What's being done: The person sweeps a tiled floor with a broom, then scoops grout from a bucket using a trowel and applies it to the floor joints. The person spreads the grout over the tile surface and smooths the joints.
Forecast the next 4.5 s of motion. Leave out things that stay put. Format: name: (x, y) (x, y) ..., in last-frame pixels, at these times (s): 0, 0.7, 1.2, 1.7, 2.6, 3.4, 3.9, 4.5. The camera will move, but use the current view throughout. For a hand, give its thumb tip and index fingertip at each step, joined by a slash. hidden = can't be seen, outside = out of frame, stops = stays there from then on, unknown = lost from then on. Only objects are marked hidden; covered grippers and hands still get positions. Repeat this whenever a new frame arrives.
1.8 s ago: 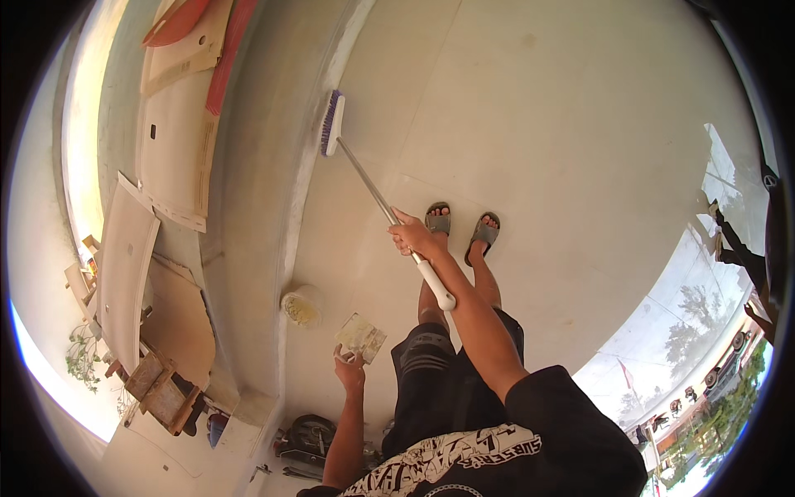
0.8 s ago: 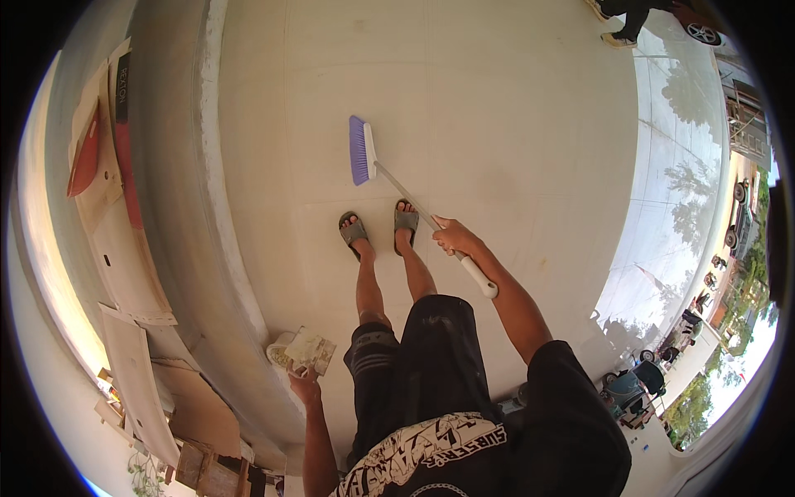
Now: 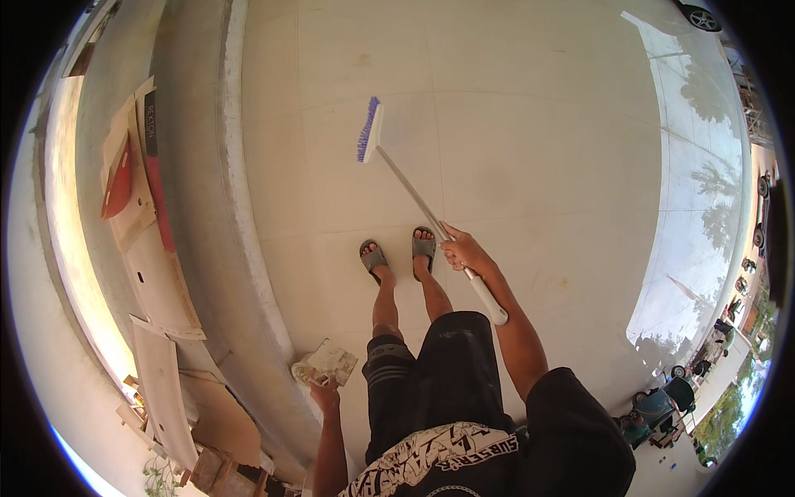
broom with purple bristles: (412, 193) (501, 211) (303, 129) (480, 161) (535, 178) (386, 373) (384, 410) (416, 385)
wide grout-covered scraper trowel: (330, 364) (334, 362) (298, 314) (296, 314) (434, 389) (502, 408) (504, 426) (450, 463)
left hand: (332, 377)/(313, 369) (338, 372)/(317, 367) (297, 328)/(281, 325) (297, 327)/(282, 323) (441, 394)/(426, 399) (509, 409)/(504, 417) (511, 430)/(504, 435) (454, 468)/(446, 470)
right hand: (441, 246)/(443, 224) (514, 256)/(522, 235) (321, 152)/(332, 138) (496, 182)/(497, 184) (546, 178)/(547, 179) (425, 375)/(407, 361) (401, 411)/(399, 402) (439, 403)/(439, 386)

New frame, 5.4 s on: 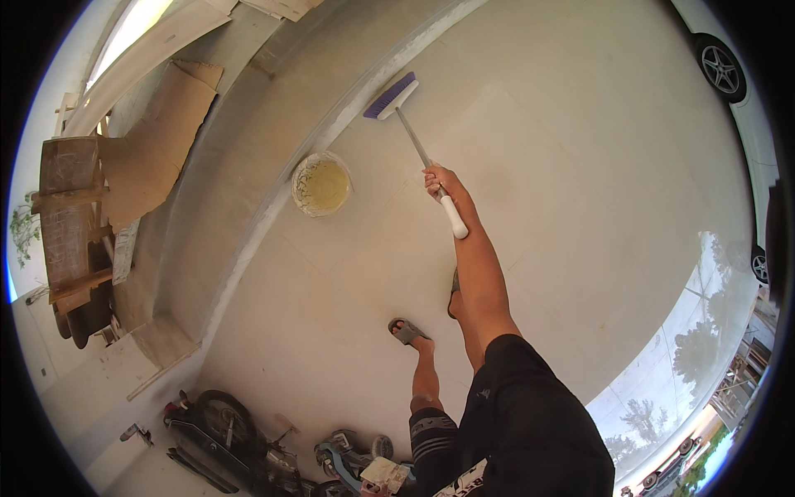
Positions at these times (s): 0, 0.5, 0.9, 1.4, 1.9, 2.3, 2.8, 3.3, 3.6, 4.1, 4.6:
broom with purple bristles: (416, 143) (448, 161) (486, 193) (564, 255) (517, 196) (564, 245) (524, 130) (652, 350) (636, 297) (464, 34) (72, 151)
wide grout-covered scraper trowel: (384, 476) (352, 442) (343, 436) (332, 386) (288, 369) (299, 361) (313, 369) (342, 286) (356, 272) (353, 313) (410, 393)
left hand: (378, 475)/(369, 472) (354, 453)/(335, 446) (343, 448)/(321, 438) (328, 400)/(308, 384) (284, 382)/(266, 367) (294, 375)/(277, 358) (309, 385)/(285, 370) (340, 303)/(314, 281) (356, 286)/(328, 265) (368, 322)/(339, 325) (420, 393)/(411, 409)
right hand: (423, 172)/(425, 167) (466, 205)/(465, 193) (496, 238)/(496, 223) (563, 314)/(565, 295) (527, 240)/(530, 234) (563, 290)/(564, 281) (532, 175)/(529, 172) (625, 358)/(624, 359) (624, 318)/(625, 325) (537, 78)/(517, 70) (84, 77)/(101, 95)

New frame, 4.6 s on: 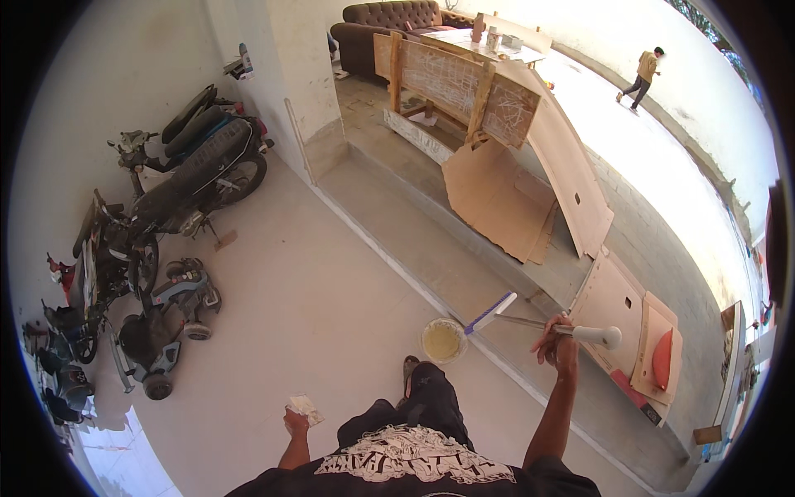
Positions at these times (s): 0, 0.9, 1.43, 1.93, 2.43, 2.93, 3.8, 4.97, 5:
broom with purple bristles: (532, 323) (394, 175) (356, 146) (343, 137) (302, 226) stops
wide grout-covered scraper trowel: (304, 410) (295, 341) (273, 307) (290, 343) (297, 320) (278, 355) (426, 475) (401, 357) (399, 354)
left hand: (305, 417)/(289, 409) (297, 347)/(280, 349) (274, 315)/(258, 318) (293, 346)/(282, 363) (304, 317)/(304, 338) (285, 342)/(297, 361) (394, 456)/(403, 441) (252, 343)/(248, 343) (250, 332)/(246, 332)
right hand: (567, 314)/(548, 330) (389, 122)/(380, 136) (353, 98)/(347, 109) (331, 101)/(330, 109) (299, 156)/(303, 159) (249, 329)/(258, 337) (425, 495)/(426, 487) (404, 356)/(409, 358) (402, 351)/(407, 353)

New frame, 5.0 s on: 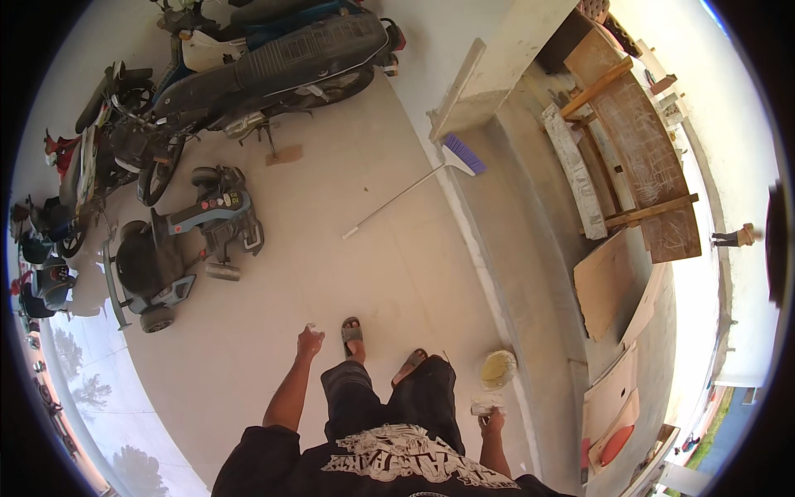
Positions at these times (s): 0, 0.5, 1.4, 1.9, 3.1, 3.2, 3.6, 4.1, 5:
broom with purple bristles: (404, 193) (404, 193) (458, 127) (508, 90) (534, 178) stops
wide grout-covered scraper trowel: (487, 405) (479, 299) (453, 338) (466, 341) (459, 337) (441, 346) (403, 379) (424, 439) (430, 443)
bucket of pale yellow grout: (498, 369) (498, 369) (498, 369) (498, 369) (498, 369) (498, 369) (498, 369) (498, 369) (527, 350)
left hand: (323, 334)/(313, 326) (370, 239)/(359, 226) (457, 127)/(456, 134) (513, 84)/(507, 87) (490, 178)/(481, 165) (495, 203)/(494, 191) (522, 268)/(521, 261) (488, 317)/(496, 305) (507, 324)/(501, 315)
right hand: (493, 406)/(493, 405) (485, 305)/(485, 305) (455, 342)/(456, 345) (469, 342)/(472, 346) (459, 340)/(452, 343) (441, 349)/(436, 350) (404, 385)/(397, 382) (425, 448)/(418, 443) (432, 452)/(429, 446)

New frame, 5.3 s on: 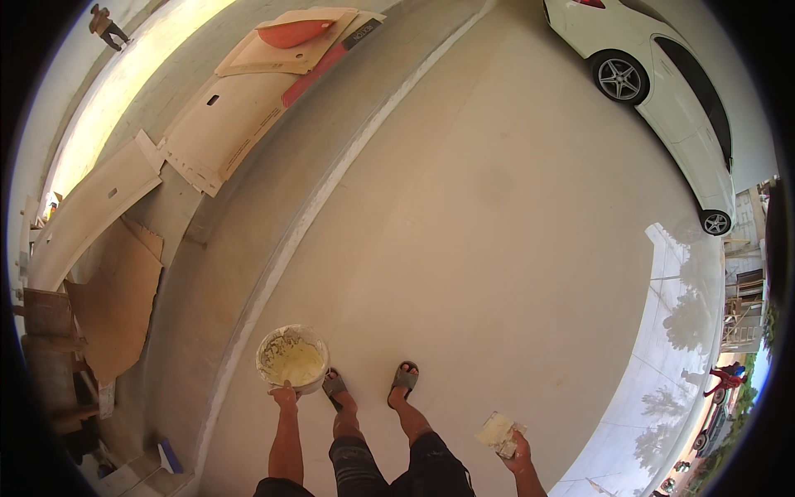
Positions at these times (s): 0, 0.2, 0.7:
wide grout-covered scraper trowel: (499, 434) (507, 427) (496, 352)
bucket of pale yellow grout: (292, 359) (290, 369) (270, 348)
left hand: (287, 379)/(275, 385) (286, 384)/(274, 387) (295, 369)/(301, 369)
right hand: (516, 428)/(507, 422) (521, 425)/(512, 418) (509, 355)/(503, 344)

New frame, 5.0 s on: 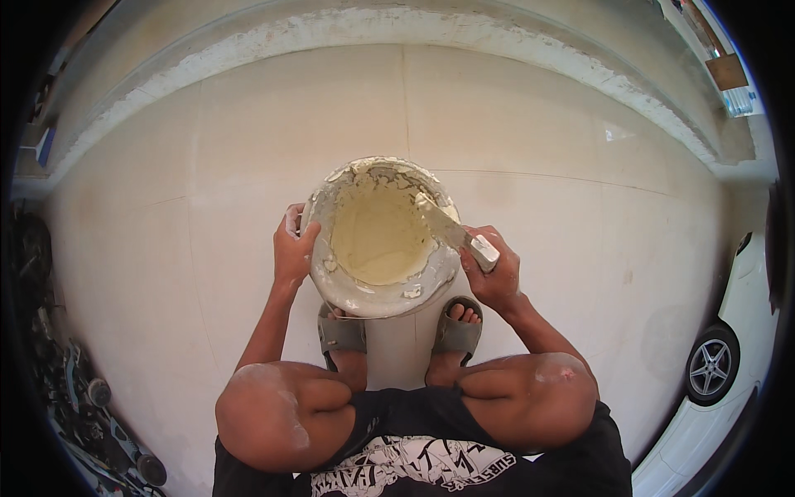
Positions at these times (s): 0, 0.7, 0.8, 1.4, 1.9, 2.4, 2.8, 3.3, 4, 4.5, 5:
wide grout-covered scraper trowel: (455, 231) (437, 243) (437, 255) (436, 225) (501, 180) (485, 174) (471, 176) (467, 212) (389, 215) (376, 228) (376, 224)
left hand: (318, 223)/(315, 208) (319, 222)/(317, 208) (320, 222)/(318, 207) (325, 222)/(321, 209) (327, 222)/(322, 211) (324, 218)/(318, 206) (325, 216)/(320, 204) (327, 217)/(323, 205) (328, 219)/(321, 207) (330, 215)/(325, 204) (330, 212)/(325, 197)
right hand: (458, 251)/(459, 232) (444, 266)/(442, 250) (443, 268)/(443, 254) (449, 239)/(455, 223) (509, 177)/(514, 163) (475, 164)/(468, 145) (456, 170)/(451, 151) (454, 205)/(449, 185) (401, 224)/(402, 212) (398, 241)/(387, 226) (399, 241)/(388, 225)

